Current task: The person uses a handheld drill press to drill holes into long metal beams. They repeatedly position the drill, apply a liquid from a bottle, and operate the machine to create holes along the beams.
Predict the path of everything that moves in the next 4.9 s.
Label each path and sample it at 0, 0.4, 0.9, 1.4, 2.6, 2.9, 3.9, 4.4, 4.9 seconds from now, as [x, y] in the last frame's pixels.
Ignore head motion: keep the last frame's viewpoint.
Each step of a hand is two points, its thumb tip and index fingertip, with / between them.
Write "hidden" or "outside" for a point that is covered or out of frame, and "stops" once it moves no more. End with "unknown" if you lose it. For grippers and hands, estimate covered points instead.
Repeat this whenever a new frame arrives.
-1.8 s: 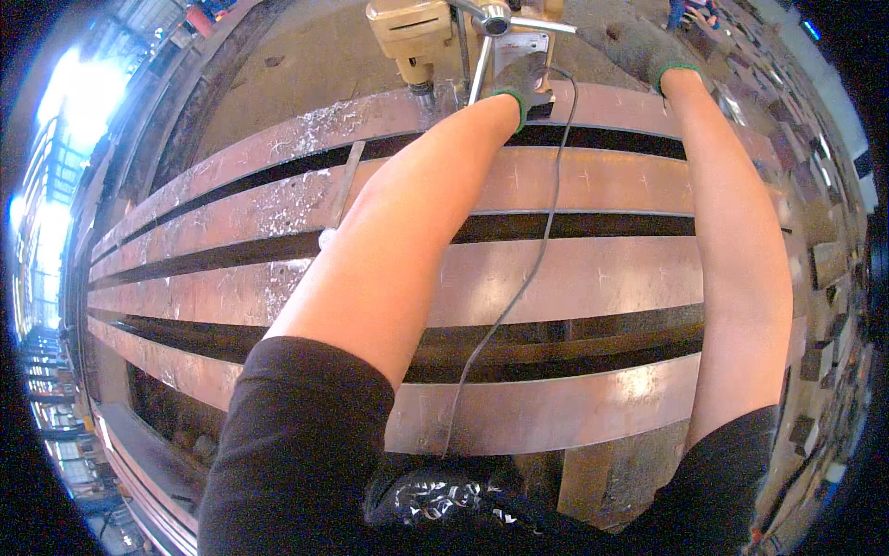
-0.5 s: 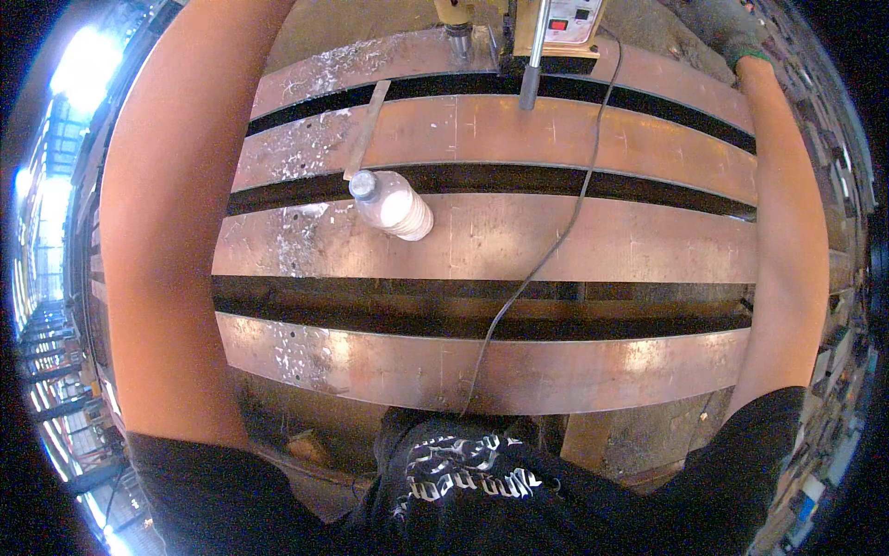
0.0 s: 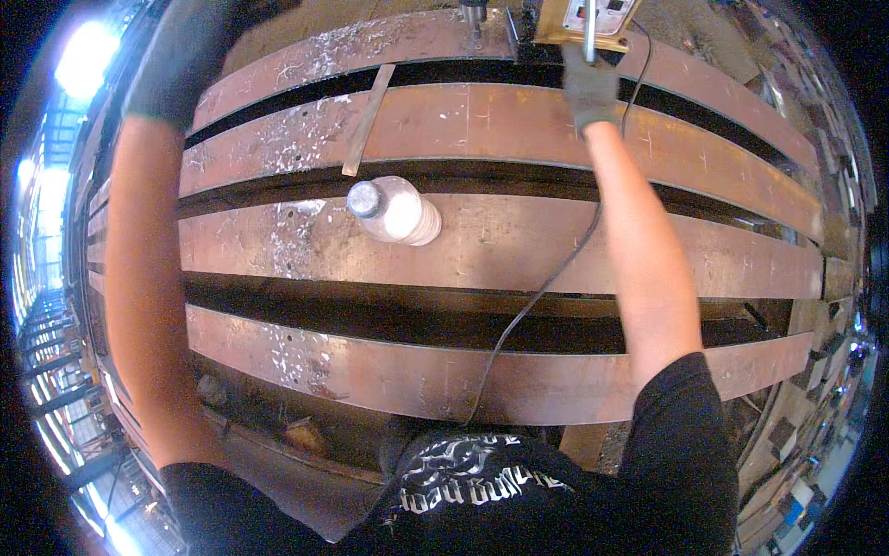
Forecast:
plastic bottle of white liquid: [396, 211] [396, 211] [396, 211] [396, 211] [396, 211] [390, 215] [452, 226] [475, 220] [488, 217]
yellow magnetic drill press with feed handle: [550, 22] outside outside [542, 14] outside outside outside stops
left hand: outside [242, 204]/[246, 184] [427, 113]/[419, 78] [476, 78]/[445, 31] [393, 266]/[344, 215] [430, 242]/[372, 176] [472, 215]/[482, 196] [495, 201]/[511, 196] [506, 194]/[522, 195]
right hand: [564, 43]/[569, 61] [635, 36]/[652, 43] [506, 32]/[509, 55] [531, 40]/[535, 64] unknown

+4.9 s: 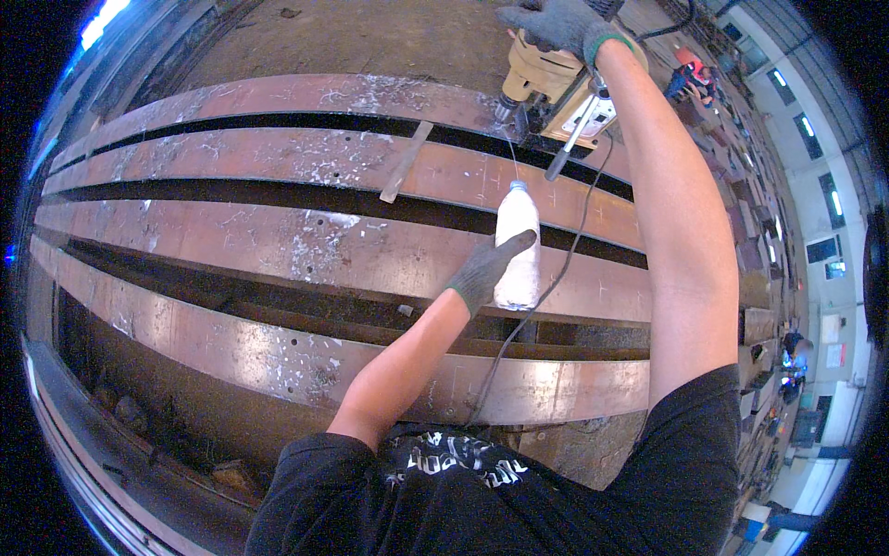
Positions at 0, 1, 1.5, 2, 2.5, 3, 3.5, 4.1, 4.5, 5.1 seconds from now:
right hand: [507, 13]/[529, 15] [506, 19]/[526, 18] [504, 18]/[523, 17] [504, 17]/[522, 14] [502, 18]/[519, 16] [501, 20]/[519, 20] [496, 19]/[517, 27] stops

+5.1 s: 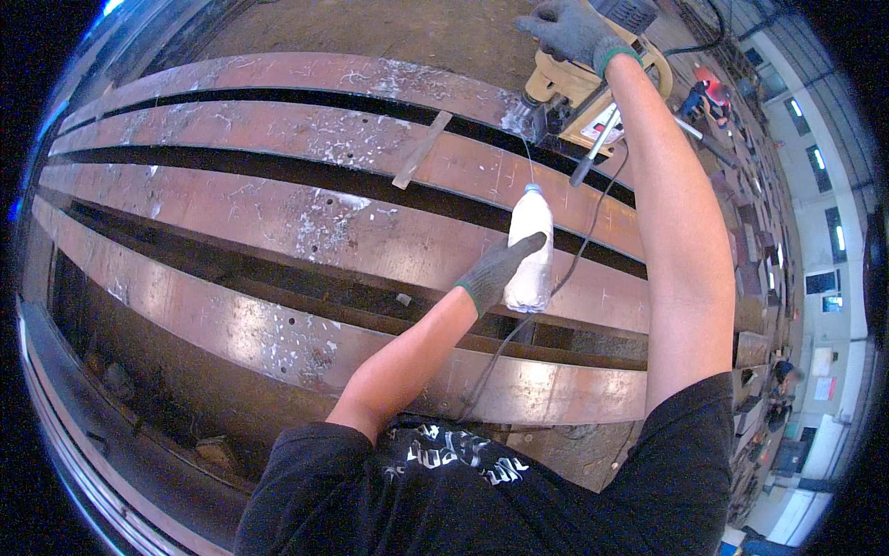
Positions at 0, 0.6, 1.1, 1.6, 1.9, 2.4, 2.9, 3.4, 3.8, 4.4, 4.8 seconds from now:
plastic bottle of white liquid: [529, 250] [529, 250] [529, 250] [529, 250] [533, 248] [532, 250] [512, 228] [517, 258] stops
left hand: [540, 237]/[537, 245] [539, 238]/[538, 246] [539, 237]/[537, 244] [541, 239]/[537, 244] [541, 237]/[540, 242] [541, 238]/[537, 241] [531, 255]/[500, 209] [522, 282]/[503, 239] stops
right hand: [525, 22]/[543, 26] [521, 22]/[542, 31] [517, 22]/[540, 32] [518, 23]/[538, 29] [516, 25]/[536, 25] [516, 27]/[535, 27] [514, 29]/[532, 29] [511, 29]/[528, 31] stops

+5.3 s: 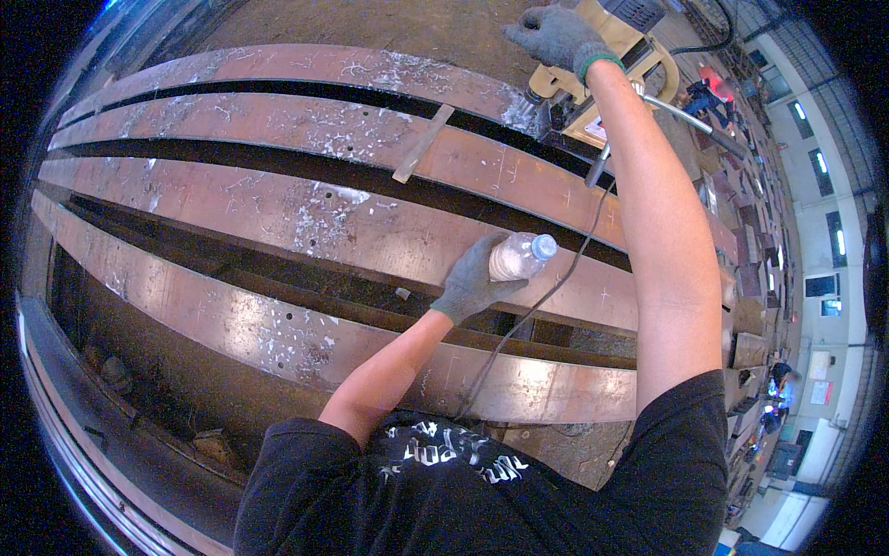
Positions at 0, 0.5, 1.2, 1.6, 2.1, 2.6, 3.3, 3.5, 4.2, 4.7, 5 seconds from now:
plastic bottle of white liquid: [520, 257] [520, 257] [520, 258] [520, 260] [507, 235] [516, 243] [526, 237] [526, 238] [526, 217] [518, 255] [518, 241]
yellow magnetic drill press with feed handle: [593, 82] [593, 80] [593, 81] [593, 81] [594, 81] [595, 81] [598, 80] [597, 81] [609, 62] stops
right hand: [511, 29]/[531, 29] [509, 30]/[528, 31] [508, 32]/[526, 34] [505, 33]/[524, 34] [502, 34]/[521, 33] [495, 35]/[514, 38] [491, 40]/[516, 40] [490, 40]/[512, 40] [496, 45]/[517, 48] stops

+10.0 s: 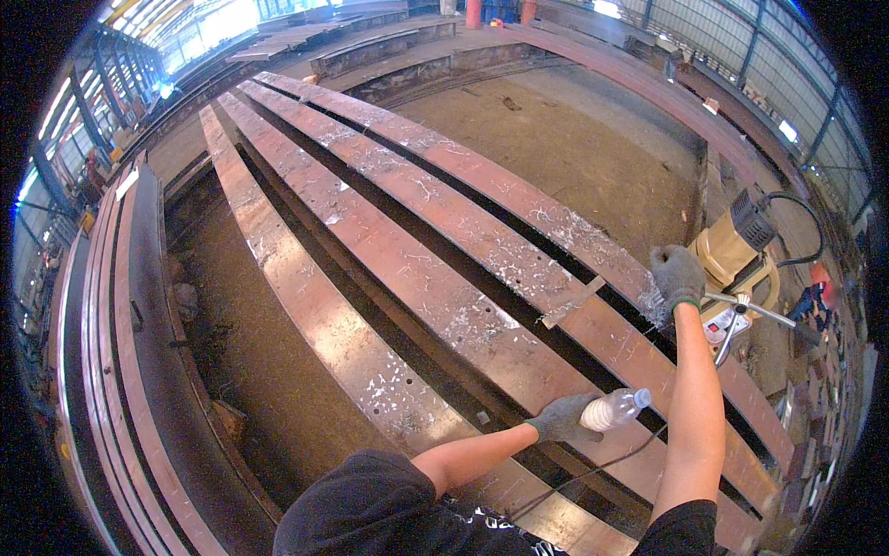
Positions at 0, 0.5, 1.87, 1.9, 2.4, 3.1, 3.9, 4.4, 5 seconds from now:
plastic bottle of white liquid: [613, 410] [613, 410] [590, 410] [590, 410] [600, 412] [594, 420] stops
flat metal strip: [574, 302] [574, 302] [574, 302] [574, 302] [574, 302] [574, 302] [562, 291] [639, 321] [641, 300]
left hand: [598, 438]/[602, 403] [598, 439]/[603, 402] [581, 439]/[581, 420] [580, 439]/[580, 419] [587, 438]/[587, 414] [580, 443]/[585, 399] [548, 306]/[537, 299] [631, 335]/[626, 333] [639, 305]/[639, 306]
right hand: [656, 250]/[665, 257] [654, 253]/[663, 258] [811, 309]/[817, 304] [802, 320]/[809, 317] [727, 331]/[725, 327] [704, 323]/[707, 323] [703, 315]/[700, 314] stops

